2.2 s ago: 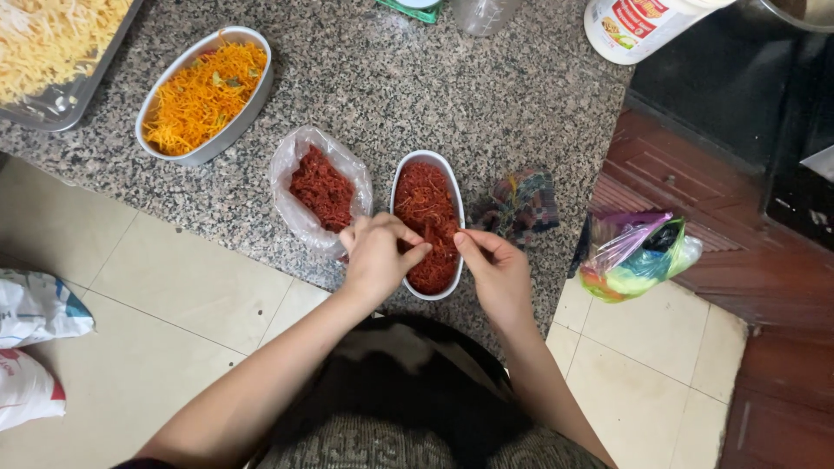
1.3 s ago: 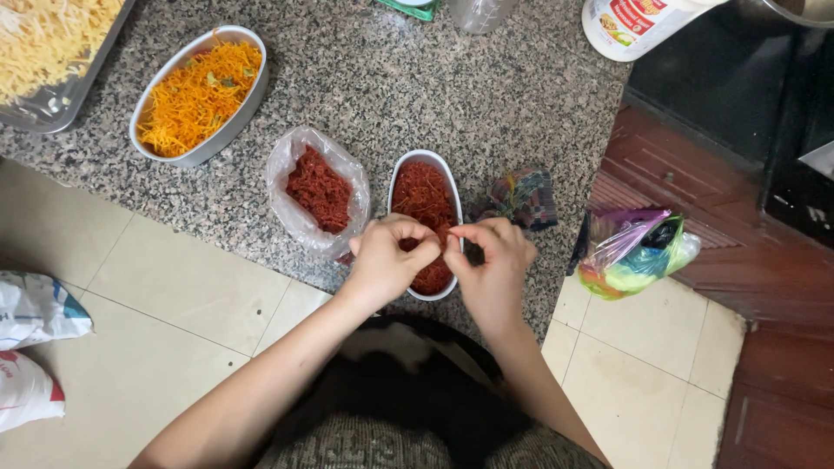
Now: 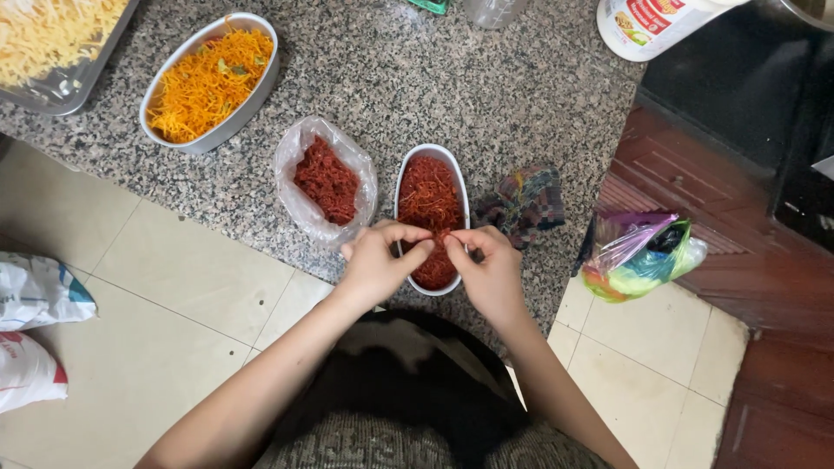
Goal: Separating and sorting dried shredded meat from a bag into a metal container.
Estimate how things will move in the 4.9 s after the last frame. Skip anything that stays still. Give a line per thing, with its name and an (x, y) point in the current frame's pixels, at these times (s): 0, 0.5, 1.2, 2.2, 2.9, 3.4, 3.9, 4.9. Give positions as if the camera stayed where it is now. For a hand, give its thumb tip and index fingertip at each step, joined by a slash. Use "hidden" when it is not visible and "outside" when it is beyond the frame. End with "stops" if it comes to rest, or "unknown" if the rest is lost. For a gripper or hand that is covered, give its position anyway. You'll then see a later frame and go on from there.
strip of dried red meat: (439, 240) (444, 244) (461, 243) stops
left hand: (427, 249)/(422, 241) (431, 257)/(428, 253) (427, 248)/(421, 244) (443, 242)/(439, 236) (454, 252)/(448, 243) (454, 248)/(450, 241) (454, 248)/(452, 239) (455, 255)/(445, 242)
right hand: (450, 243)/(453, 235) (454, 249)/(451, 242) (466, 250)/(463, 245) (467, 245)/(463, 239) (462, 249)/(460, 246) (460, 251)/(466, 241) (467, 243)/(471, 238) (465, 246)/(464, 239)

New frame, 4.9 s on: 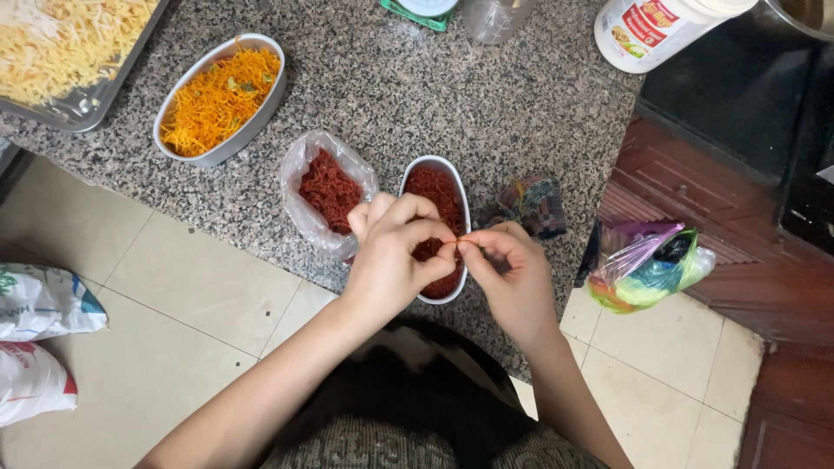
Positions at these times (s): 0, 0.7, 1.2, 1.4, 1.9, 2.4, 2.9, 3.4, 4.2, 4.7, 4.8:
strip of dried red meat: (459, 241) (484, 231) (442, 217) (437, 224) hidden hidden hidden hidden hidden hidden hidden
strip of dried red meat: hidden hidden hidden hidden hidden (440, 259) (455, 239) (464, 229) (456, 241) (450, 230) (450, 230)
left hand: (455, 257)/(445, 244) (438, 228)/(439, 223) (431, 224)/(432, 215) (416, 228)/(425, 221) (415, 282)/(422, 268) (431, 271)/(427, 264) (439, 249)/(433, 246) (438, 241)/(433, 236) (441, 234)/(436, 230) (435, 225)/(434, 226) (438, 227)/(440, 228)
right hand: (465, 249)/(464, 242) (500, 228)/(490, 226) (455, 222)/(452, 216) (451, 231)/(450, 226) (444, 243)/(451, 239) (445, 267)/(449, 257) (467, 243)/(459, 243) (477, 234)/(468, 229) (468, 249)/(463, 247) (461, 244)/(453, 235) (459, 239)/(453, 231)

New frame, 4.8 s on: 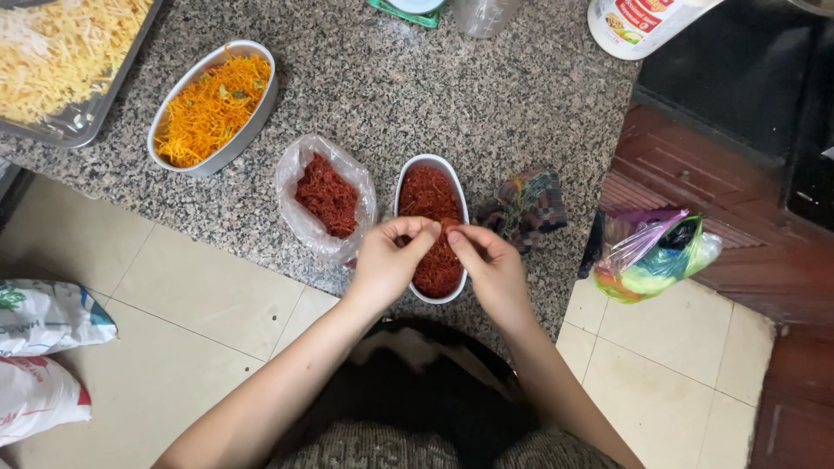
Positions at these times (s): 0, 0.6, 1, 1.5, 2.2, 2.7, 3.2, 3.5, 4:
strip of dried red meat: (446, 231) (459, 239) (457, 233) (450, 236) (451, 238) (448, 243) (452, 238) (468, 230) (456, 237)
left hand: (432, 229)/(435, 230) (431, 223)/(438, 224) (438, 234)/(431, 237) (435, 239)/(433, 236) (443, 241)/(443, 235) (443, 248)/(438, 246) (447, 250)/(441, 245) (439, 243)/(437, 237) (450, 249)/(445, 240)
right hand: (455, 240)/(449, 231) (465, 244)/(459, 241) (469, 244)/(458, 242) (465, 241)/(454, 238) (462, 245)/(451, 244) (453, 253)/(446, 250) (458, 247)/(458, 243) (478, 238)/(472, 233) (464, 246)/(463, 240)

